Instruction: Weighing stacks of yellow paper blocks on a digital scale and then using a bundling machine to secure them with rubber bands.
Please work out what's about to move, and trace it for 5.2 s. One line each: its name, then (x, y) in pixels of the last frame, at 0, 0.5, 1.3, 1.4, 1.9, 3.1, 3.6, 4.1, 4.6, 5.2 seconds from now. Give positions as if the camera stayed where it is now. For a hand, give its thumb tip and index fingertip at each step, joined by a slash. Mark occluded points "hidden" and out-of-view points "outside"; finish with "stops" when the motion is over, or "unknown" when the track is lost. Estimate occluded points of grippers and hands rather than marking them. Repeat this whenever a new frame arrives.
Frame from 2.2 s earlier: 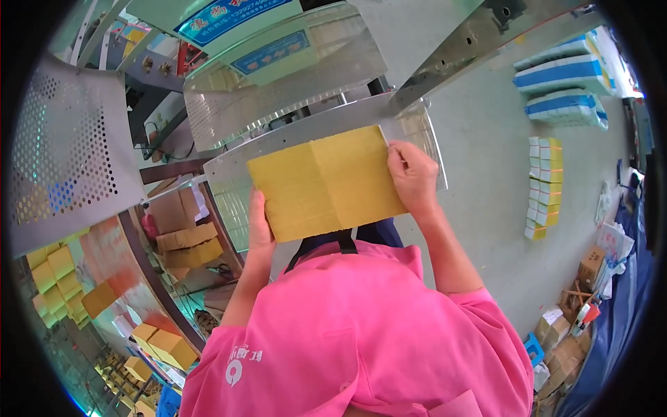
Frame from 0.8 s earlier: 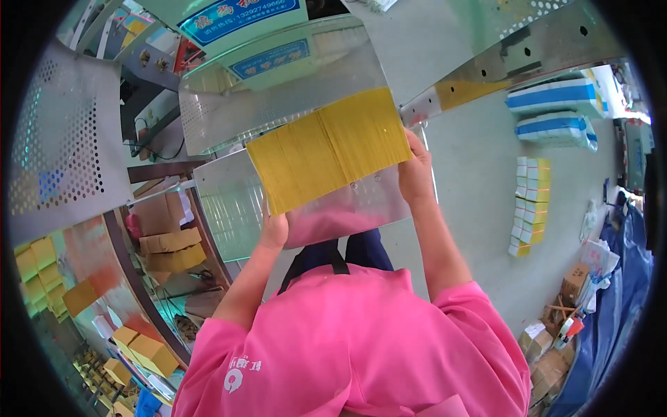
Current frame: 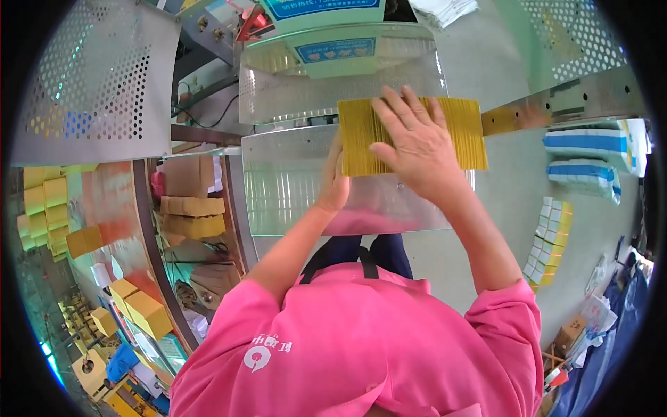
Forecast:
yellow paper stack: (413, 136) (408, 137) (383, 162) (382, 161) (384, 164) (387, 114) (392, 114) (398, 110) (371, 147) (372, 156)
left hand: (347, 152)/(353, 131) (345, 155)/(349, 137) (307, 150)/(327, 160) (301, 152)/(323, 161) (313, 158)/(327, 151) (331, 107)/(342, 109) (339, 106)/(352, 105) (347, 102)/(362, 100) (319, 155)/(330, 151) (298, 163)/(315, 156)
right hand: (375, 145)/(376, 100) (471, 185)/(484, 164) (436, 165)/(440, 163) (444, 160)/(439, 156) (451, 157)/(439, 144) (445, 109)/(430, 97) (451, 108)/(433, 106) (445, 108)/(432, 109) (426, 132)/(414, 129) (432, 134)/(421, 129)

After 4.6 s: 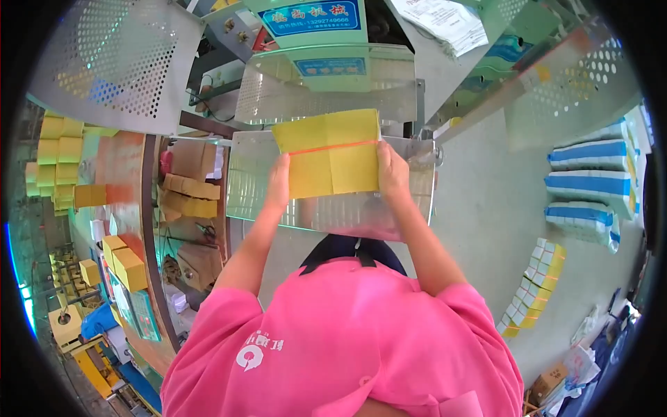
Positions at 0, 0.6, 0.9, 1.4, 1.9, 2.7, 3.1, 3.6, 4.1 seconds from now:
yellow paper stack: (330, 153) (328, 165) (324, 184) (381, 279) (444, 393) (508, 408) (531, 395) (534, 363) (526, 335)
left hand: (283, 154)/(297, 153) (268, 160)/(286, 156) (267, 169)/(285, 167) (317, 196)/(335, 203) (459, 331)/(457, 334) (522, 369)/(515, 370) (530, 362)/(525, 365) (518, 344)/(517, 347) (508, 324)/(507, 324)
right hand: (382, 143)/(377, 142) (391, 147)/(384, 142) (370, 179)/(370, 171) (407, 277)/(412, 258) (440, 389)/(448, 377) (492, 407)/(496, 401) (520, 393)/(523, 387) (525, 362)/(524, 357) (524, 331)/(521, 327)

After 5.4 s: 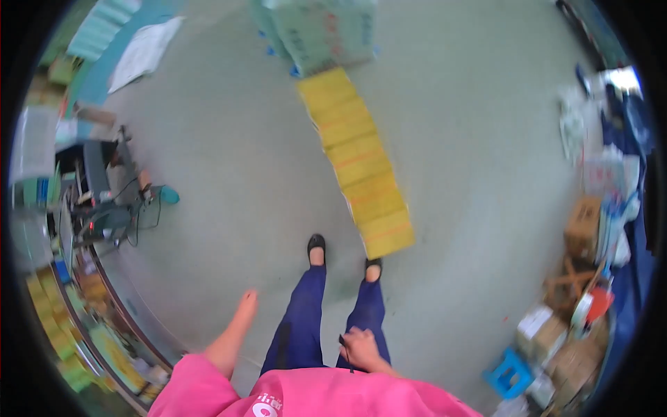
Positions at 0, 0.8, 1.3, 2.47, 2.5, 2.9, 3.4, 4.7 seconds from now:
white paper sheet: hidden hidden (82, 347) (82, 347) (82, 347) (84, 347) (82, 349) (69, 345)
left hand: (254, 291)/(258, 296) (292, 375)/(295, 372) (209, 361)/(214, 359) (79, 348)/(81, 348) (79, 348)/(81, 348) (83, 345)/(85, 348) (82, 351)/(85, 349) (70, 346)/(70, 345)
right hand: (344, 347)/(343, 339) (283, 287)/(282, 279) (183, 269)/(190, 264) (87, 315)/(90, 317) (83, 317)/(86, 319) (73, 333)/(74, 333) (80, 345)/(79, 346) (69, 343)/(69, 342)

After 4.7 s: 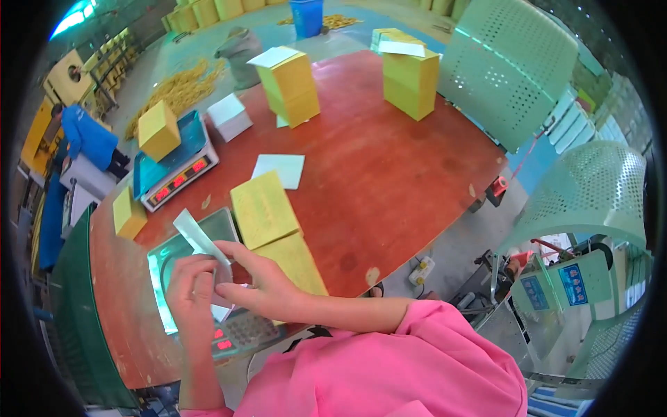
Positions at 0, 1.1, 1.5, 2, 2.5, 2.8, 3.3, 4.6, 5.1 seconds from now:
yellow paper stack: (411, 81) (411, 81) (411, 81) (411, 81) (411, 81) (412, 87) (422, 128) (509, 373) (501, 374)
white paper sheet: (206, 250) (455, 132) (453, 130) (452, 130) (448, 124) (439, 115) (452, 162) (524, 394) (518, 388)
white paper sheet: (401, 48) (399, 52) (406, 53) (402, 57) (402, 58) (409, 61) (420, 102) (507, 347) hidden
left hand: (207, 272)/(211, 266) (372, 43)/(370, 41) (386, 42)/(383, 40) (381, 44)/(379, 42) (385, 38)/(378, 38) (403, 55)/(393, 54) (416, 92)/(407, 83) (500, 353)/(506, 334) (496, 351)/(499, 341)
right hand: (226, 287)/(218, 246) (455, 121)/(452, 124) (455, 123)/(452, 122) (453, 126)/(451, 123) (453, 120)/(450, 118) (437, 105)/(434, 106) (450, 158)/(446, 157) (519, 393)/(518, 388) (514, 387)/(516, 380)

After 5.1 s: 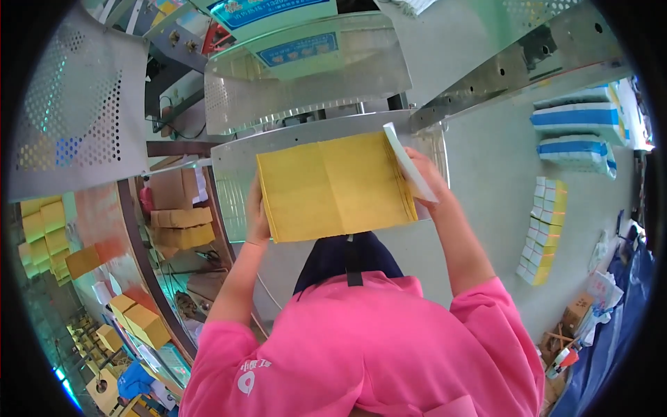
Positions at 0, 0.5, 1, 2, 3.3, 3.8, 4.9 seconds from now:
yellow paper stack: (336, 187) (334, 186) (335, 185) (335, 187) (356, 133) (350, 134) (334, 170)
white paper sheet: (410, 164) (399, 158) hidden hidden (437, 132) (438, 147) (405, 158)
left hand: (271, 191)/(271, 171) (262, 194)/(264, 170) (264, 193)/(265, 171) (267, 185)/(282, 185) (291, 172)/(289, 156) (281, 167)/(282, 152) (255, 160)/(280, 160)
right hand: (402, 167)/(391, 157) (406, 173)/(405, 153) (409, 161)/(391, 159) (397, 172)/(386, 162) (446, 143)/(444, 134) (438, 156)/(439, 138) (403, 170)/(403, 155)

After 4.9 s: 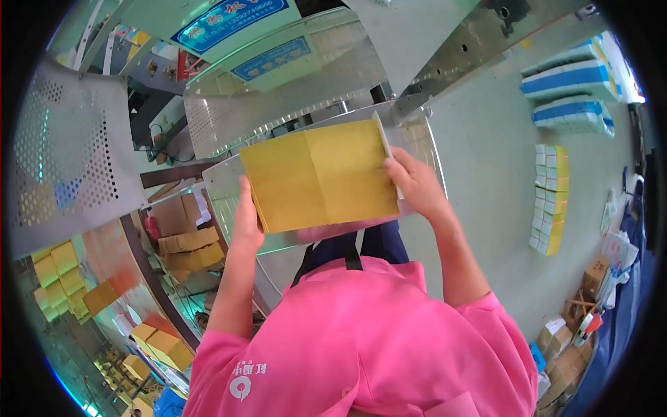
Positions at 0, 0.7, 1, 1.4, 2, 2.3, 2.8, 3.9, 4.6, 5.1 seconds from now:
yellow paper stack: (320, 175) (321, 173) (321, 174) (321, 174) (323, 177) (322, 170) (340, 132) (355, 121) (346, 119) (327, 178)
left hand: (242, 178)/(268, 173) (241, 176)/(263, 171) (242, 177)/(265, 171) (244, 177)/(267, 171) (247, 175)/(270, 168) (260, 178)/(274, 168) (323, 184)/(316, 172) (330, 177)/(304, 141) (322, 171)/(313, 155) (272, 175)/(279, 176)
right hand: (387, 164)/(386, 148) (397, 171)/(390, 163) (395, 170)/(389, 162) (398, 170)/(389, 162) (394, 162)/(385, 148) (388, 154)/(375, 133) (413, 147)/(406, 119) (267, 162)/(242, 118) (412, 148)/(413, 125) (381, 146)/(391, 151)

